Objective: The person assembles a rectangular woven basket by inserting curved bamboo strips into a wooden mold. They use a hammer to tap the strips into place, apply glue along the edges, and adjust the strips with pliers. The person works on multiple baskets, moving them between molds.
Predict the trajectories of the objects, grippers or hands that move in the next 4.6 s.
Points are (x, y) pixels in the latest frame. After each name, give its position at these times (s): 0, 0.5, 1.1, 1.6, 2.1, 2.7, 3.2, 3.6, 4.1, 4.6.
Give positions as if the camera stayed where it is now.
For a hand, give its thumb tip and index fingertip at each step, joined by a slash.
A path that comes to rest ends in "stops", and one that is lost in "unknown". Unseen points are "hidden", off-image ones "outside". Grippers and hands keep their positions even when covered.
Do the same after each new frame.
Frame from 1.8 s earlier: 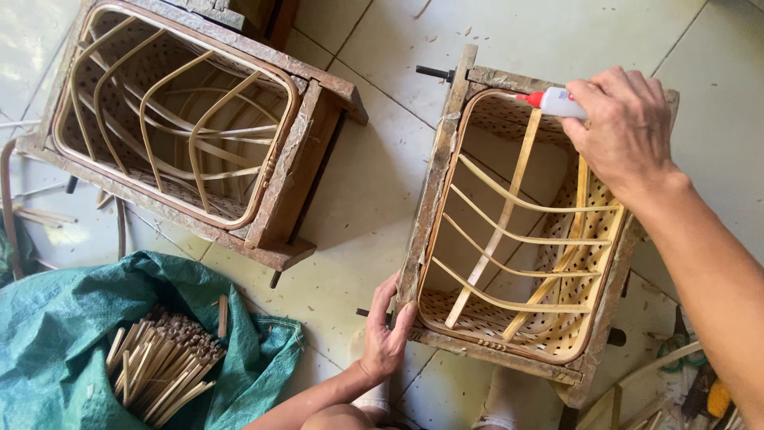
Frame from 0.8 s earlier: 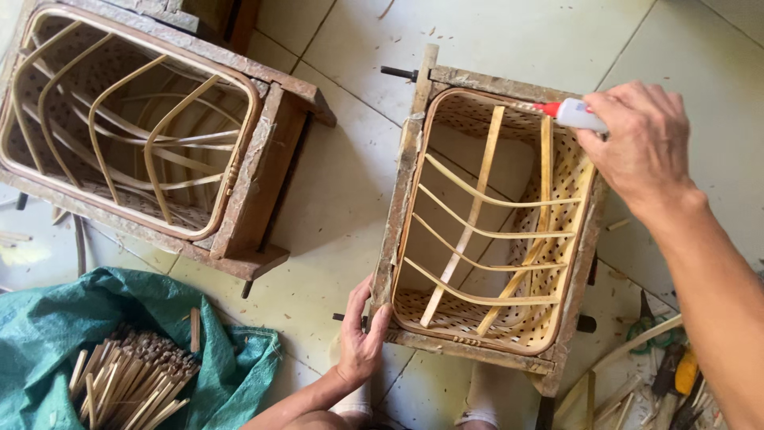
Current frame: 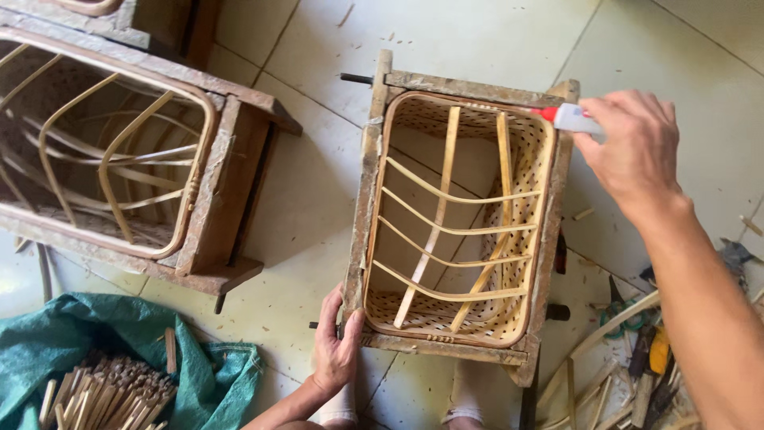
white glue bottle with red nozzle: (571, 118) (562, 206) (566, 240) (558, 273) (550, 289) (545, 362) (538, 373) (547, 372) (538, 365) (532, 368)
left hand: (358, 314)/(349, 285) (358, 312)/(349, 282) (360, 316)/(352, 284) (359, 318)/(350, 287) (358, 320)/(350, 290) (358, 322)/(350, 294) (361, 324)/(352, 294) (382, 335)/(360, 281) stops
right hand: (573, 130)/(583, 113) (564, 208)/(556, 213) (567, 243)/(559, 244) (559, 275)/(549, 276) (552, 290)/(545, 298) (544, 366)/(539, 363) (536, 376)/(532, 377) (546, 387)/(557, 355) (542, 385)/(548, 353) (540, 386)/(541, 354)

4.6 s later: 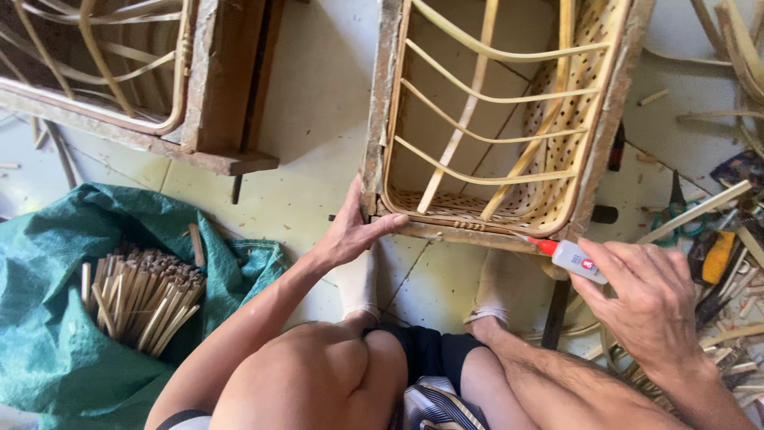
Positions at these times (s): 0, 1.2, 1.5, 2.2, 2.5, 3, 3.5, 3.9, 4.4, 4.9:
white glue bottle with red nozzle: (573, 258) (496, 252) (470, 248) (432, 250) (461, 164) (317, 144) (332, 102) (337, 44) outside outside
wooden mold with woven basket: (499, 93) (498, 96) (499, 92) (480, 86) (493, 83) (483, 82) (481, 75) (488, 76) (486, 79) (482, 101)
left hand: (404, 219)/(383, 163) (398, 241)/(371, 161) (396, 243)/(366, 162) (393, 242)/(360, 163) (371, 217)/(364, 169) (373, 210)/(359, 173) (371, 209)/(357, 171) (372, 208)/(358, 172) (370, 206)/(356, 169) (343, 192)/(350, 177)
right hand: (579, 278)/(586, 242) (534, 268)/(530, 231) (511, 266)/(506, 225) (485, 261)/(480, 229) (516, 173)/(502, 131) (400, 125)/(369, 114) (393, 78)/(373, 63) (405, 28)/(381, 16) outside outside

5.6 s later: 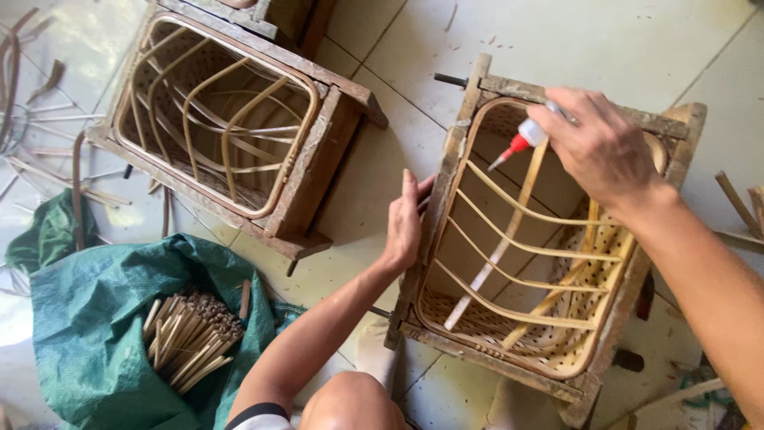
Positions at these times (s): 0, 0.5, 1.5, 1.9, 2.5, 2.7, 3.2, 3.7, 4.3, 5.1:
white glue bottle with red nozzle: (532, 131) (501, 108) (651, 147) (702, 284) (719, 311) stops
wooden mold with woven basket: (540, 236) (526, 234) (528, 245) (510, 239) (490, 247) (506, 257) (538, 266) (604, 190) (524, 230) (510, 227)
left hand: (403, 178)/(435, 175) (407, 179)/(436, 177) (405, 180)/(429, 179) (411, 143)/(433, 163) (440, 102)/(452, 121) (451, 103)/(458, 126) (408, 85)/(430, 78) (395, 267)/(407, 222) (407, 330)/(392, 287) (325, 415)/(312, 392)
right hand: (548, 127)/(538, 114) (521, 93)/(504, 87) (642, 162)/(661, 135) (678, 282)/(692, 279) (649, 316)/(665, 306) (632, 232)/(614, 228) outside/(716, 187) (665, 369)/(660, 335) (512, 363)/(524, 347) (429, 385)/(421, 372)

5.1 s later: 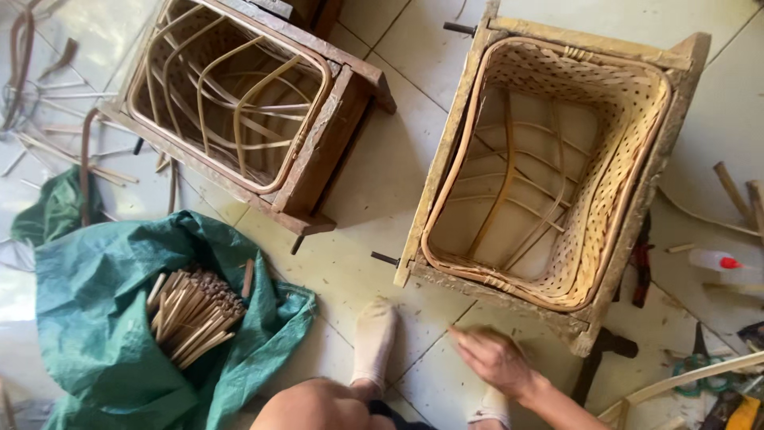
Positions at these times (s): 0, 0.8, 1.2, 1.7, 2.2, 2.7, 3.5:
wooden mold with woven basket: (547, 173) (547, 173) (547, 173) (558, 164) (570, 160) (572, 171) (583, 178)
dark-bladed knife: outside outside outside outside outside (648, 393) (642, 359)
left hand: (351, 376)/(338, 355) (376, 373)/(370, 364) (340, 293)/(336, 281) (479, 287)/(492, 253) (545, 302)/(551, 265) (542, 303)/(554, 267) (563, 320)/(575, 286)
right hand: (458, 349)/(450, 334) (536, 423)/(536, 404) outside outside outside outside/(683, 366) (667, 404)/(659, 342)

